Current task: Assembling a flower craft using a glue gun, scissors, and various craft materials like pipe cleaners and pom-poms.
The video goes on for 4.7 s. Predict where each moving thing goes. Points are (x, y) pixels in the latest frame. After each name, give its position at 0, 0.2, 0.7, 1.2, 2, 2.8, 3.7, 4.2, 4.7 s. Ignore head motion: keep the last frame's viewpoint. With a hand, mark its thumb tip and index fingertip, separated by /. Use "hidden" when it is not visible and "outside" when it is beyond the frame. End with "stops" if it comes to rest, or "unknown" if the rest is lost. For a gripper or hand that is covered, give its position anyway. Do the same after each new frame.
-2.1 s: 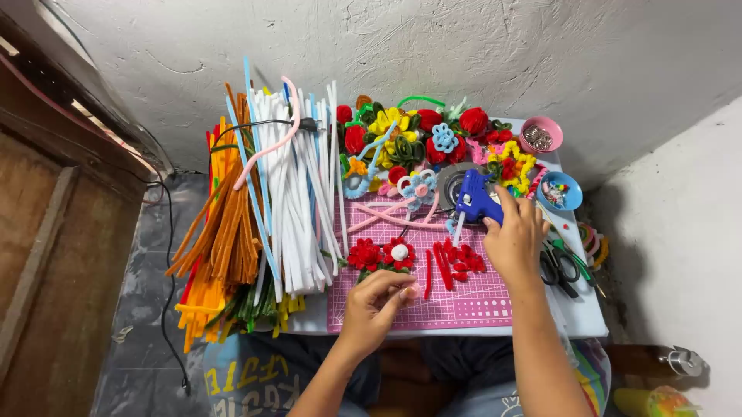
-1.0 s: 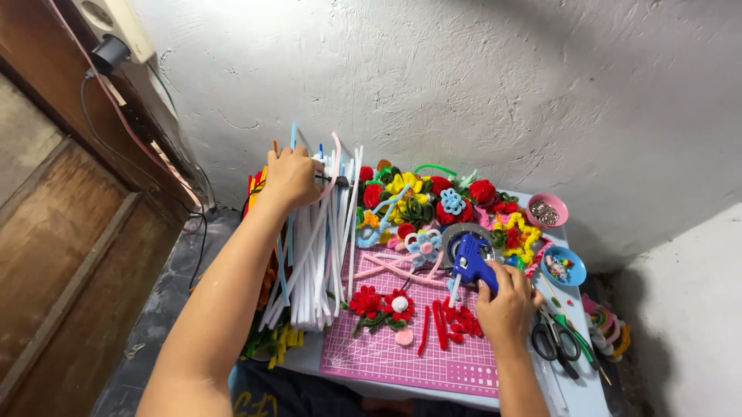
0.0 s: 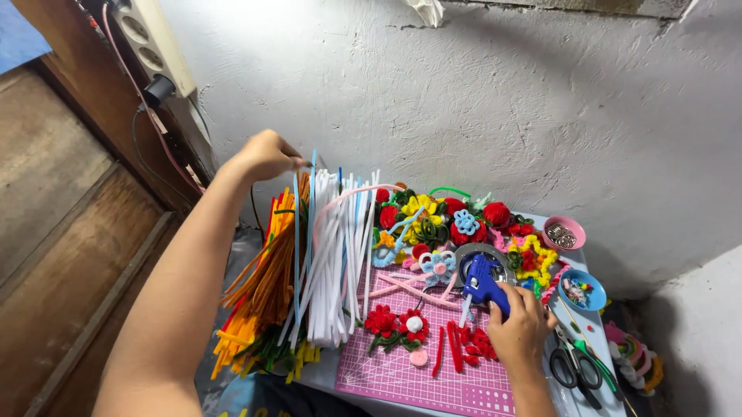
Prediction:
blue hot glue gun: (483, 285) (482, 283) (487, 286) (492, 288) (493, 288) (496, 293) (483, 280) (507, 279) (538, 276)
black power plug: (300, 163) (206, 93) (139, 65) (134, 59) (145, 58) (134, 52) hidden hidden hidden
left hand: (305, 163)/(303, 163) (208, 104)/(205, 98) (129, 74)/(126, 81) (120, 82)/(124, 73) (137, 83)/(140, 72) (148, 67)/(131, 47) (223, 142)/(208, 103) (438, 362)/(446, 350) (448, 365)/(449, 340)
right hand: (492, 308)/(500, 286) (491, 308)/(499, 285) (496, 306)/(504, 290) (499, 305)/(511, 288) (500, 307)/(512, 289) (501, 310)/(515, 292) (493, 301)/(498, 280) (523, 298)/(522, 284) (548, 299)/(550, 292)

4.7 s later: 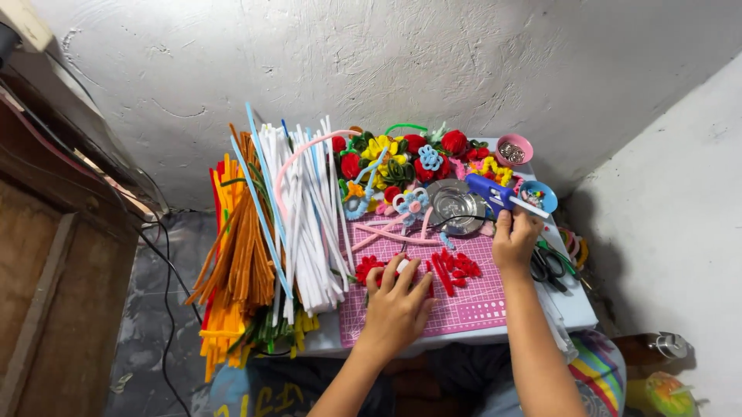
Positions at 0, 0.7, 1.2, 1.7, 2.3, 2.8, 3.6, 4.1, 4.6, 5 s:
blue hot glue gun: (492, 192) (488, 192) (492, 188) (505, 187) (491, 193) (485, 198) (490, 202) (513, 205) (518, 213) (509, 220)
left hand: (433, 298)/(430, 275) (428, 308)/(427, 282) (438, 332)/(430, 286) (418, 388)/(432, 357) (399, 410)/(408, 374) (424, 336)/(428, 327) (420, 301)/(422, 290) (425, 286)/(420, 282) (424, 297)/(425, 289) (440, 293)/(439, 281)
right hand: (505, 211)/(504, 204) (502, 207)/(501, 208) (506, 205)/(503, 204) (518, 205)/(513, 204) (506, 210)/(501, 207) (500, 214)/(499, 207) (492, 219)/(499, 209) (502, 220)/(505, 213) (503, 224)/(511, 213) (495, 231)/(505, 219)

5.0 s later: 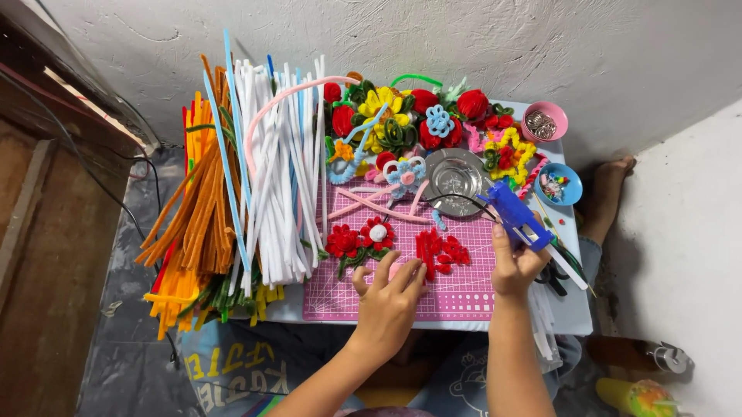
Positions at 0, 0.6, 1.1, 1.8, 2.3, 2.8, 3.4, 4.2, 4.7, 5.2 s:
blue hot glue gun: (517, 215) (482, 230) (470, 232) (458, 250) (455, 267) (470, 254) (469, 263) (446, 277) (449, 273) (449, 269)
left hand: (422, 282)/(423, 269) (398, 290)/(396, 273) (409, 302)/(399, 271) (385, 300)/(389, 291) (395, 299)/(393, 278) (411, 308)/(400, 275) (404, 315)/(401, 280) (399, 309)/(395, 284) stops
right hand: (498, 225)/(513, 214) (470, 241)/(472, 224) (458, 242)/(461, 228) (450, 267)/(445, 246) (453, 284)/(448, 278) (465, 267)/(465, 247) (468, 280)/(461, 261) (441, 295)/(446, 278) (444, 291)/(452, 282) (444, 286)/(459, 288)

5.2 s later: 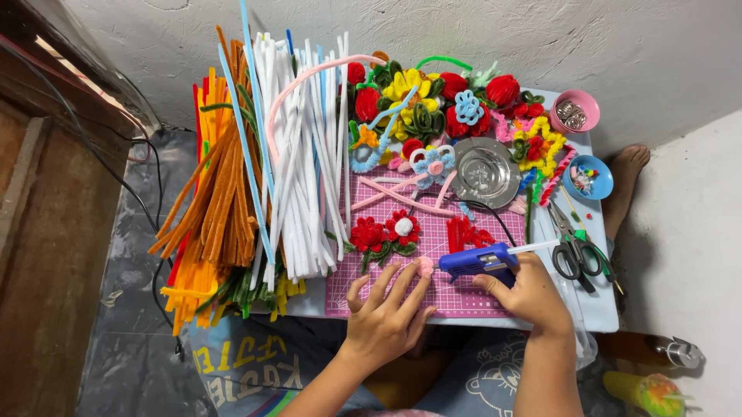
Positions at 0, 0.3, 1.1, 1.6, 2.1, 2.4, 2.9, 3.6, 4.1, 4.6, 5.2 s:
right hand: (473, 278)/(487, 280) (470, 279)/(486, 281) (463, 278)/(475, 274) (465, 279)/(484, 279) (467, 284)/(485, 281) (463, 286)/(473, 268) (464, 286)/(476, 271) (462, 279)/(478, 265) (462, 283)/(479, 269) (464, 281)/(486, 271) (465, 275)/(485, 263)

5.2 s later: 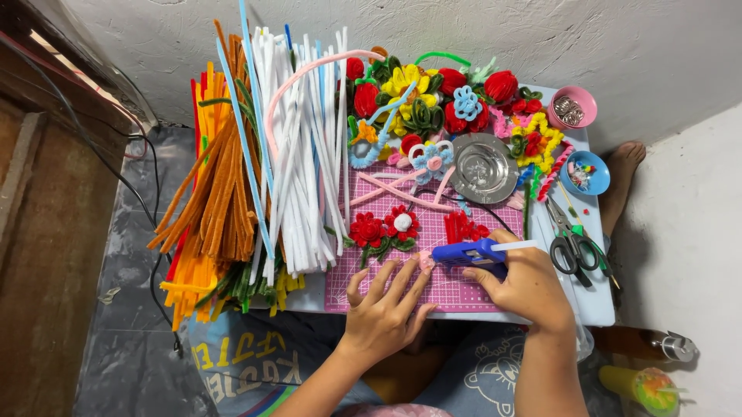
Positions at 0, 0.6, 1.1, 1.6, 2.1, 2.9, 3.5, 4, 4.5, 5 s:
blue hot glue gun: (468, 254) (469, 253) (483, 260) (510, 244) (495, 169) (498, 177) stops
black-handled scissors: (568, 241) (568, 241) (568, 241) (568, 241) (568, 241) (568, 241) (568, 241) (570, 240) (576, 290) (618, 232)
left hand: (434, 301)/(429, 269) (434, 301)/(428, 269) (433, 301)/(429, 267) (433, 300)/(428, 266) (431, 296)/(421, 272) (431, 294)/(419, 274) (431, 296)/(418, 273) (426, 280)/(419, 254) (417, 286)/(415, 268) (410, 285)/(412, 264)
right hand: (463, 272)/(483, 260) (464, 270)/(482, 259) (478, 277)/(490, 258) (500, 257)/(506, 240) (506, 190)/(511, 156) (531, 215)/(516, 239) (590, 249)/(594, 235) (570, 259)/(585, 235) (569, 324)/(565, 279) (611, 260)/(630, 234)

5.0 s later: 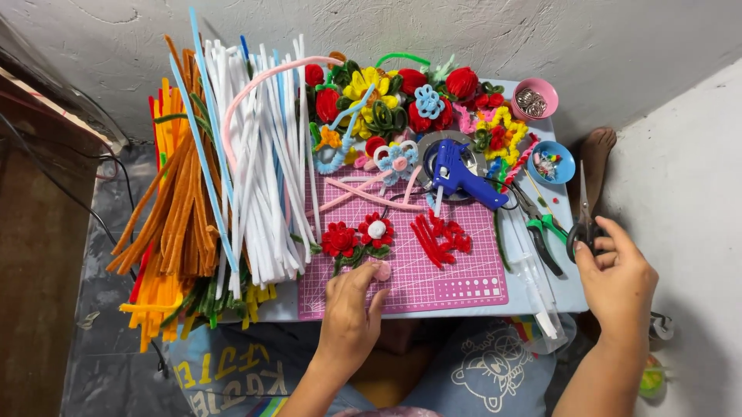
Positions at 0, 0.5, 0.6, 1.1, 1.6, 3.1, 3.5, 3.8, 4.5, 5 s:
black-handled scissors: (583, 220) (486, 300) (465, 302) (438, 309) (423, 299) (422, 306) (422, 307) (427, 307) (436, 308) (444, 310)
left hand: (382, 289)/(380, 268) (378, 286)/(379, 265) (377, 286)/(379, 265) (372, 287)/(378, 264) (369, 287)/(376, 263) (370, 286)/(368, 244) (367, 279)/(405, 246) (367, 275)/(408, 240) (370, 279)/(423, 247) (378, 276)/(421, 247)
right hand: (579, 248)/(595, 221) (488, 324)/(478, 283) (477, 326)/(460, 287) (437, 341)/(437, 299) (431, 322)/(423, 287) (431, 342)/(425, 289) (431, 343)/(424, 291) (434, 346)/(427, 292) (440, 346)/(429, 293) (451, 349)/(436, 294)

